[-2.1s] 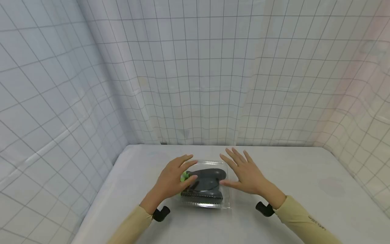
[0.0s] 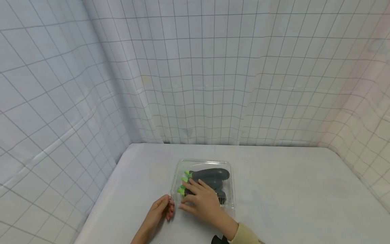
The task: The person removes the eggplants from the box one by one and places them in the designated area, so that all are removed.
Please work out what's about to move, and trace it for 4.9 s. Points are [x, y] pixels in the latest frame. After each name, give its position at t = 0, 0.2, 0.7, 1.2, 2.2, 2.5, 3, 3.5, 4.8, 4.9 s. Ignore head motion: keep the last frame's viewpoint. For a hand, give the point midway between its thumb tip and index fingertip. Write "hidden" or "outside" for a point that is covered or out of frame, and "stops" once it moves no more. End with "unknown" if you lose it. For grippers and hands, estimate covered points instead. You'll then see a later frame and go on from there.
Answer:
right hand: [175, 204] [175, 205] [175, 203] [176, 201] [177, 199] [177, 199] [176, 196] [177, 200] [197, 206] [199, 206]

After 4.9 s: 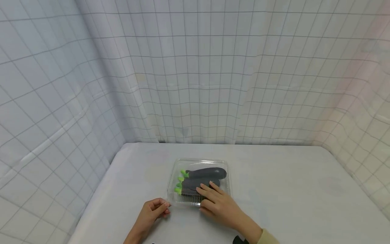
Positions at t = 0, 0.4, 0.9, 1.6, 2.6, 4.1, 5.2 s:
left hand: [164, 205] [164, 204] [163, 204] [163, 202] [192, 204] [210, 204] [212, 203]
right hand: [195, 207] [203, 207] [215, 207] [217, 208] [218, 207] [218, 201] [219, 200]

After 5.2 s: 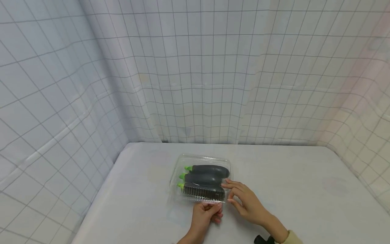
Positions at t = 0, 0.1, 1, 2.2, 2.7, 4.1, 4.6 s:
left hand: [215, 204] [215, 204] [216, 205] [187, 200] [171, 195] [164, 185] [169, 179]
right hand: [223, 200] [223, 200] [224, 200] [226, 201] [226, 200] [229, 171] [227, 154]

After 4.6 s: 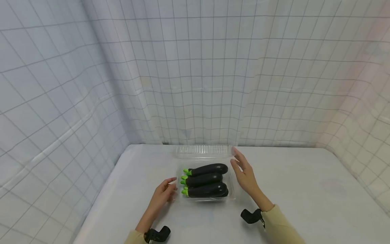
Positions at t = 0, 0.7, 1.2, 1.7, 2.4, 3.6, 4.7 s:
left hand: [170, 180] [169, 166] [171, 171] [171, 171] [172, 170] [165, 178] [163, 194]
right hand: [226, 155] [221, 157] [219, 161] [219, 161] [220, 164] [222, 165] [227, 164]

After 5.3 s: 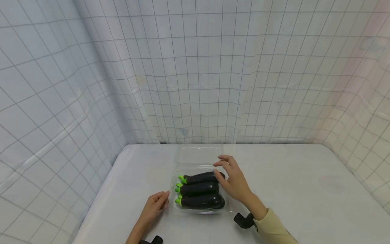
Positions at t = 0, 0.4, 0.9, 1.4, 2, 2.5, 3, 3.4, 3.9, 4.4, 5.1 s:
dark eggplant with green stem: [200, 201] [200, 201] [200, 199] [200, 200] [200, 199] [199, 199] [198, 200] [198, 200] [198, 197] [199, 194] [204, 186]
right hand: [208, 169] [193, 190] [191, 199] [192, 202] [192, 203] [193, 201] [193, 201] [194, 202] [194, 199] [195, 196] [199, 189]

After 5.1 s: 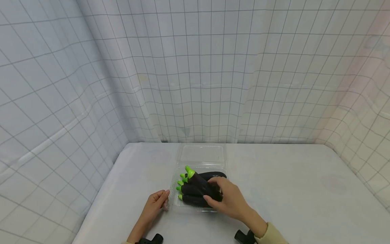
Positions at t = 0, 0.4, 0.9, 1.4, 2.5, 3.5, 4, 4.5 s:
dark eggplant with green stem: [205, 186] [209, 181] [220, 174] [233, 171] [248, 175] [244, 185] stops
right hand: [200, 189] [204, 185] [214, 175] [228, 169] [242, 171] [237, 179] stops

